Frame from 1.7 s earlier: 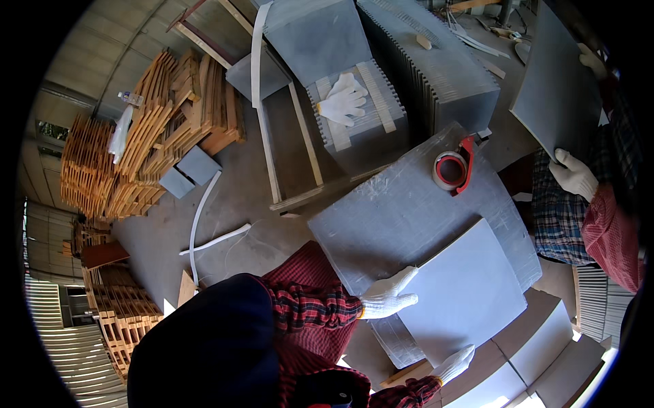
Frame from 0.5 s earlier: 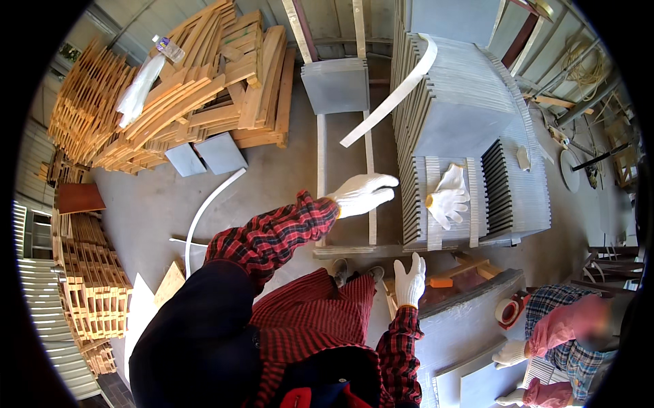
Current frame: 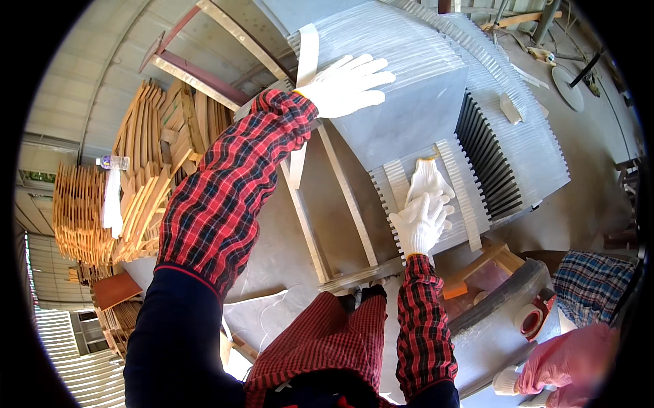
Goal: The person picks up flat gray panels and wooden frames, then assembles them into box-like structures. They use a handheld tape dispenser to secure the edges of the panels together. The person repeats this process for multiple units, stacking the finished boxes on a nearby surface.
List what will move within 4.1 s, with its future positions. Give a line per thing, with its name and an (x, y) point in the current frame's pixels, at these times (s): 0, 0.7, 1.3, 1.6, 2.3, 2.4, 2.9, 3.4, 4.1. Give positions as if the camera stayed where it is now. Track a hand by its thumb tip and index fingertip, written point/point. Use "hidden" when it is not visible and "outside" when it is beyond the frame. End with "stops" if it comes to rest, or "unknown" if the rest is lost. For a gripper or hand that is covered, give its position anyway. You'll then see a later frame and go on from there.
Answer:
loose white work gloves with yellow cuffs: (427, 190) (402, 111) (437, 153) (384, 138) (418, 160) (425, 166) (428, 186) (431, 208) (431, 208)
flat gray square panel: (409, 118) (409, 118) (409, 118) (409, 118) (409, 118) (409, 118) (409, 118) (409, 118) (424, 177)
left hand: (374, 95)/(389, 78) (372, 95)/(388, 81) (392, 99)/(408, 88) (374, 99)/(391, 85) (374, 94)/(390, 81) (367, 96)/(383, 82) (375, 102)/(388, 86) (375, 102)/(388, 87) (382, 103)/(394, 88)
right hand: (396, 216)/(430, 192) (363, 137)/(381, 126) (423, 147)/(432, 151) (338, 141)/(371, 143) (406, 165)/(412, 158) (420, 177)/(427, 168) (440, 172)/(454, 155) (412, 132)/(408, 97) (446, 179)/(445, 175)

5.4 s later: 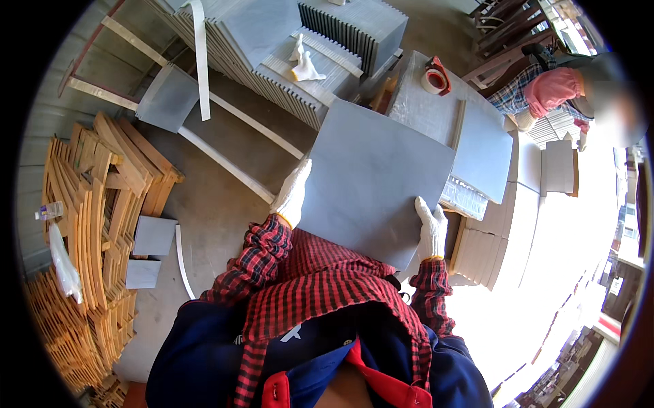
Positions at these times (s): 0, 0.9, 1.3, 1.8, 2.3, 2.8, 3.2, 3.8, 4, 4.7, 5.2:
flat gray square panel: (370, 184) (484, 172) (484, 163) (418, 146) (381, 154) (381, 146) (386, 160) (385, 154) (386, 154) (377, 164) (390, 175)
left hand: (306, 164)/(314, 164) (450, 158)/(440, 162) (418, 147)/(412, 154) (358, 132)/(373, 128) (327, 113)/(344, 121) (315, 105)/(335, 102) (327, 97)/(344, 99) (313, 100)/(332, 114) (316, 99)/(332, 112) (320, 130)/(330, 131) (319, 145)/(332, 148)
right hand: (421, 199)/(421, 201) (514, 190)/(508, 190) (518, 174)/(508, 172) (454, 172)/(457, 149) (389, 174)/(396, 166) (411, 188)/(410, 161) (461, 208)/(453, 207) (438, 179)/(420, 178) (438, 176)/(425, 172) (432, 187)/(424, 180) (439, 196)/(434, 186)

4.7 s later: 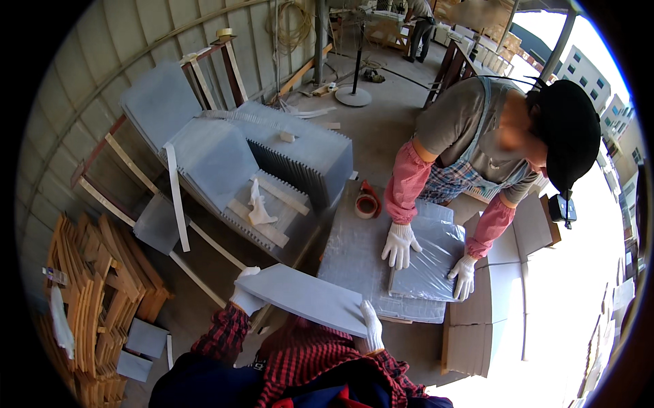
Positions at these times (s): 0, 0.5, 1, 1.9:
flat gray square panel: (305, 296) (307, 305) (374, 291) (430, 275)
left hand: (258, 270)/(265, 270) (250, 285)/(262, 287) (316, 269)/(328, 262) (405, 278)/(394, 260)
right hand: (364, 306)/(358, 300) (365, 315)/(367, 304) (429, 312)/(421, 303) (473, 283)/(464, 281)

